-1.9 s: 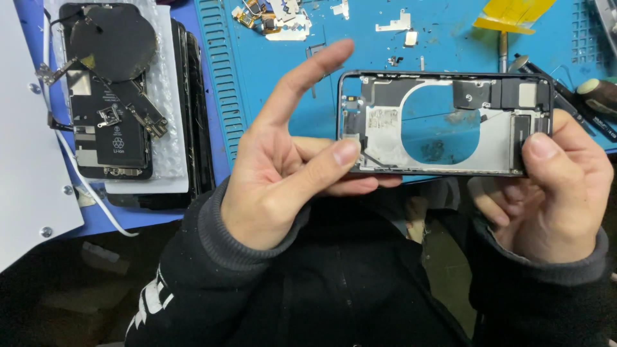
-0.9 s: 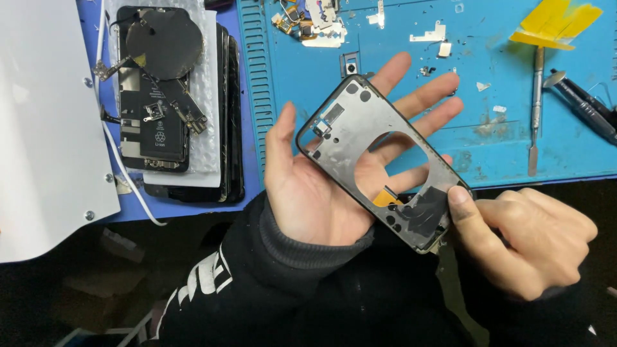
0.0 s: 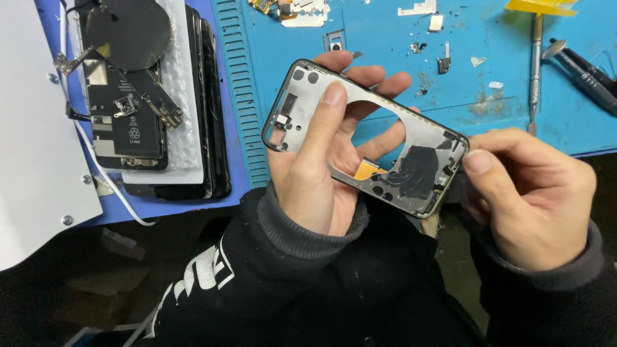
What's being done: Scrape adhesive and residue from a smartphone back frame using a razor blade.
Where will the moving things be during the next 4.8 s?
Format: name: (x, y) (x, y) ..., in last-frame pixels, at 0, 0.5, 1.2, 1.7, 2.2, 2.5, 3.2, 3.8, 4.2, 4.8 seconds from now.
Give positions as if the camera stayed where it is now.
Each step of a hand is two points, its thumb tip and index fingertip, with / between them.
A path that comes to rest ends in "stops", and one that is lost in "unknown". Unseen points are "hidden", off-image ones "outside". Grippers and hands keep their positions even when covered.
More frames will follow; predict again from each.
smartphone back frame with round cutout: (366, 138) (367, 139) (368, 133) (358, 129) (342, 133) (339, 130) (343, 124) (342, 130) (344, 133) (345, 134)
double-edge razor blade: hidden hidden hidden hidden hidden (480, 164) (466, 163) (439, 170) stops
left hand: (333, 91)/(349, 59) (335, 94)/(351, 68) (351, 101)/(356, 40) (388, 119)/(397, 93) (374, 115)/(380, 103) (366, 111)/(371, 98) (367, 105)/(373, 100) (380, 119)/(378, 114) (387, 126)/(388, 121) (388, 125)/(388, 123)
right hand: (478, 152)/(470, 149) (474, 159)/(465, 153) (467, 168)/(456, 174) (451, 181)/(440, 181) (467, 167)/(444, 175) (498, 165)/(516, 125) (478, 156)/(497, 148) (451, 161)/(480, 161) (448, 162)/(475, 162) (450, 163)/(472, 152)

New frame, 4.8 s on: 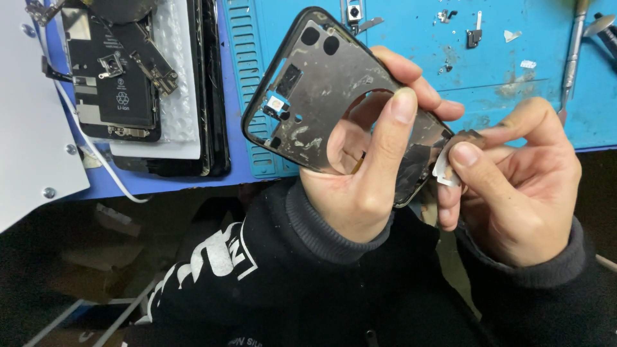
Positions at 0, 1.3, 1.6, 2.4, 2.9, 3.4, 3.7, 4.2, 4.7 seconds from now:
smartphone back frame with round cutout: (355, 112) (365, 133) (362, 121) (363, 106) (362, 101) (362, 98) (361, 98) (367, 99) (375, 103)
double-edge razor blade: (453, 156) (443, 151) (443, 147) (448, 152) (452, 152) (452, 154) (450, 157) (446, 161) (447, 164)
left hand: (405, 102)/(404, 100) (413, 127)/(419, 102) (411, 109)/(409, 96) (412, 102)/(410, 82) (416, 95)/(414, 79) (419, 94)/(418, 82) (415, 95)/(416, 78) (421, 94)/(423, 77) (429, 103)/(430, 81)
right hand: (466, 149)/(491, 138) (461, 141)/(473, 140) (458, 135)/(478, 134) (456, 138)/(486, 141) (464, 138)/(495, 138) (462, 144)/(489, 141) (462, 142)/(490, 139) (456, 150)/(482, 145) (456, 154)/(471, 156)

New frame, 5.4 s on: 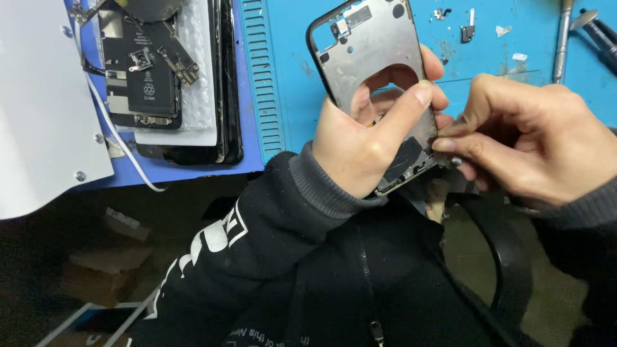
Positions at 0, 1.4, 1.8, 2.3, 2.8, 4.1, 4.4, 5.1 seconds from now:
smartphone back frame with round cutout: (380, 93) (374, 90) (375, 88) (370, 87) stops
left hand: (427, 96)/(430, 81) (421, 91)/(423, 74) (424, 89)/(425, 73) (421, 83)/(423, 71) (419, 84)/(420, 72) (418, 81)/(418, 69) stops
right hand: (453, 142)/(462, 141) (454, 141)/(459, 129) (451, 142)/(460, 140) (443, 143)/(464, 148) (443, 140)/(463, 147) (450, 138)/(466, 143) (449, 139)/(465, 138) (451, 135)/(473, 133)

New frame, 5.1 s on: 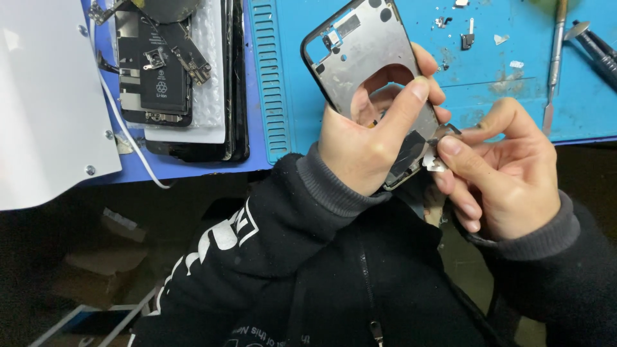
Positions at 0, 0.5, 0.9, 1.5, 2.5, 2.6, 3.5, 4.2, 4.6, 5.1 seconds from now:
smartphone back frame with round cutout: (376, 92) (374, 92) (372, 91) (374, 92) (375, 93) (376, 93) (372, 92) (371, 90) (375, 95) (388, 74)
double-edge razor blade: (438, 147) (438, 145) (438, 144) (440, 148) (440, 147) (441, 147) (441, 145) (441, 142) (543, 169) (543, 182)
left hand: (423, 86)/(425, 75) (421, 88)/(423, 77) (418, 85)/(420, 74) (422, 89)/(423, 78) (423, 89)/(425, 78) (424, 90)/(426, 78) (422, 87)/(422, 74) (419, 86)/(420, 69) (417, 91)/(421, 79) (421, 64)/(418, 51)
right hand: (451, 142)/(472, 141) (448, 142)/(468, 140) (453, 143)/(471, 133) (453, 145)/(472, 142) (451, 144)/(472, 140) (452, 143)/(473, 139) (454, 140)/(472, 135) (456, 139)/(467, 129) (560, 168)/(568, 171) (556, 182)/(561, 184)

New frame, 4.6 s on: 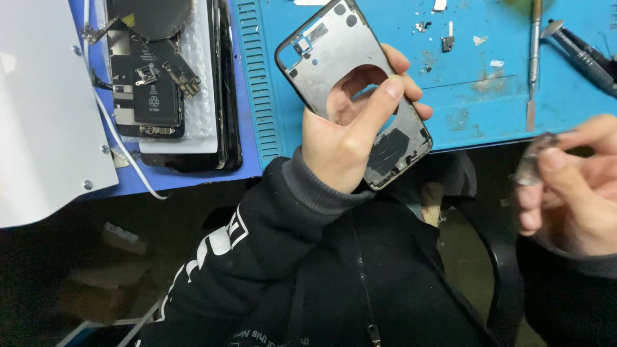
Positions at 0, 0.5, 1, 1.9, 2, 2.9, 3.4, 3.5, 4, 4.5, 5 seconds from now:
smartphone back frame with round cutout: (355, 94) (364, 73) (346, 96) (330, 100) (336, 99) (340, 93) (339, 91) (336, 90) (332, 90) (337, 94) (342, 98)
double-edge razor blade: (532, 159) (541, 170) (544, 185) (550, 212) (536, 225) (452, 133) (438, 139) (446, 132) (432, 146) (426, 136) (425, 138)
left hand: (395, 88)/(399, 75) (396, 62)/(393, 49) (360, 87)/(358, 75) (361, 85)/(366, 72) (368, 87)/(376, 76) (365, 78)/(371, 71) (368, 78)/(358, 44) (362, 74)/(354, 53) (354, 75)/(351, 58) (326, 66)/(359, 64) (335, 68)/(374, 60)
right hand: (549, 158)/(557, 160) (555, 169)/(560, 172) (488, 184)/(496, 175) (560, 204)/(559, 204) (556, 215)/(556, 212) (464, 131)/(478, 106) (449, 135)/(462, 110) (463, 127)/(474, 102) (444, 144)/(454, 122) (441, 125)/(462, 113) (436, 133)/(442, 115)

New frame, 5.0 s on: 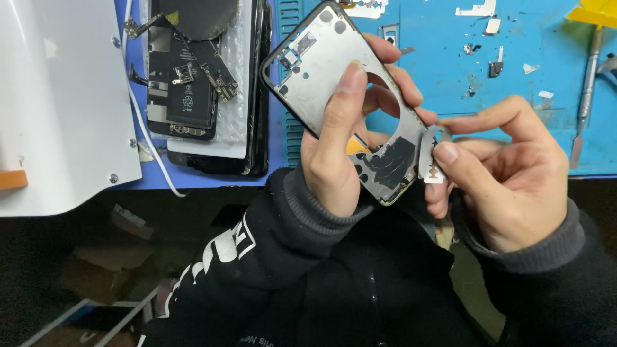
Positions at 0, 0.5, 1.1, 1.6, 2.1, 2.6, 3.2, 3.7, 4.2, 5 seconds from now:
smartphone back frame with round cutout: (349, 104) (349, 106) (351, 104) (353, 102) (365, 106) (370, 110) (372, 112) (375, 113) (373, 113) (381, 115)
double-edge razor blade: (434, 154) (427, 156) (431, 153) (437, 153) (431, 157) (432, 161) (432, 162) (432, 162) (430, 166) (429, 167)
left hand: (344, 73)/(388, 68) (327, 70)/(395, 70) (273, 77)/(395, 78) (241, 72)/(397, 58) (283, 92)/(409, 91) (304, 99)/(409, 92) (312, 94)/(414, 62) (314, 88)/(418, 72) (307, 89)/(417, 70) (331, 78)/(421, 75)
right hand: (445, 150)/(456, 133) (443, 153)/(459, 133) (444, 152)/(460, 121) (451, 151)/(473, 136) (444, 148)/(460, 141) (446, 152)/(466, 145) (445, 152)/(460, 150) (444, 149)/(462, 148) (441, 155)/(460, 155) (440, 156)/(453, 156)

